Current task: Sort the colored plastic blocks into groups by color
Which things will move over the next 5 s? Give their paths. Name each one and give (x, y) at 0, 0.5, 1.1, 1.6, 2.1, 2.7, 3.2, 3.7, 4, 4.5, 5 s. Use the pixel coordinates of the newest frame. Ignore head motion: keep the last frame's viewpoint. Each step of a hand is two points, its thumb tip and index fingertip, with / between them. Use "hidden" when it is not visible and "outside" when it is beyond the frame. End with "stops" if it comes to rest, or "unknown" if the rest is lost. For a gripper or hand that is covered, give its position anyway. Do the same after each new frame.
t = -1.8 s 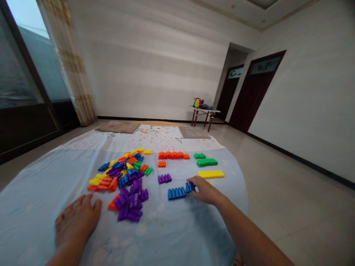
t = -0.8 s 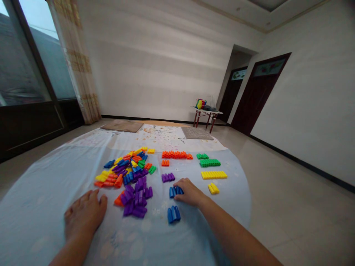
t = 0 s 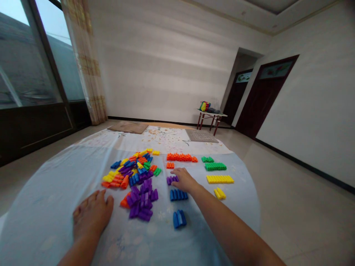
small purple block: hidden hidden hidden (150, 198) (192, 186) (191, 180) (173, 181) stops
right hand: (172, 185)/(170, 174) (171, 179)/(170, 174) (162, 184)/(161, 176) (149, 208)/(145, 192) (189, 187)/(191, 179) (192, 186)/(188, 178) (170, 186)/(175, 180) (175, 203)/(176, 188) (174, 205)/(174, 191) (179, 189)/(179, 184) (182, 176)/(179, 171)

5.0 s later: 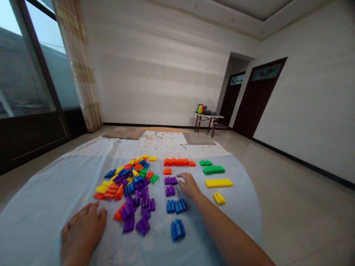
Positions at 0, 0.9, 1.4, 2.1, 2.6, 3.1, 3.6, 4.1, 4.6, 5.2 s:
small purple block: (138, 198) (138, 198) (138, 198) (151, 192) (190, 189) (182, 178) (180, 181) stops
small purple block: (145, 201) (145, 201) (145, 201) (145, 201) (145, 201) (145, 201) (145, 201) (145, 203) (156, 190) (187, 189)
right hand: (179, 182)/(176, 177) (171, 177)/(167, 177) (173, 184)/(171, 179) (154, 198)/(148, 185) (192, 193)/(188, 183) (184, 182)/(181, 174) (178, 183)/(173, 175) (150, 205)/(142, 199) (163, 193)/(160, 191) (190, 191)/(189, 190)

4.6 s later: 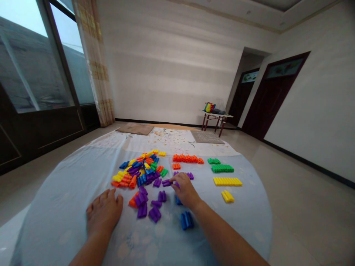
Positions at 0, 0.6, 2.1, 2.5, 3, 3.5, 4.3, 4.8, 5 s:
small purple block: (167, 183) (196, 184) (194, 176) stops
small purple block: (157, 183) (157, 183) (158, 183) (199, 171) (199, 176) stops
small purple block: (162, 197) (162, 197) (162, 197) (162, 197) (162, 197) (162, 197) (203, 172) (205, 175) (204, 175)
right hand: (173, 186)/(170, 183) (198, 187)/(197, 185) (159, 187)/(157, 181) (199, 174)/(196, 166) (203, 179)/(197, 171) (180, 185)/(174, 179) (203, 176)/(199, 167) (206, 180)/(199, 170) (205, 181)/(197, 172)

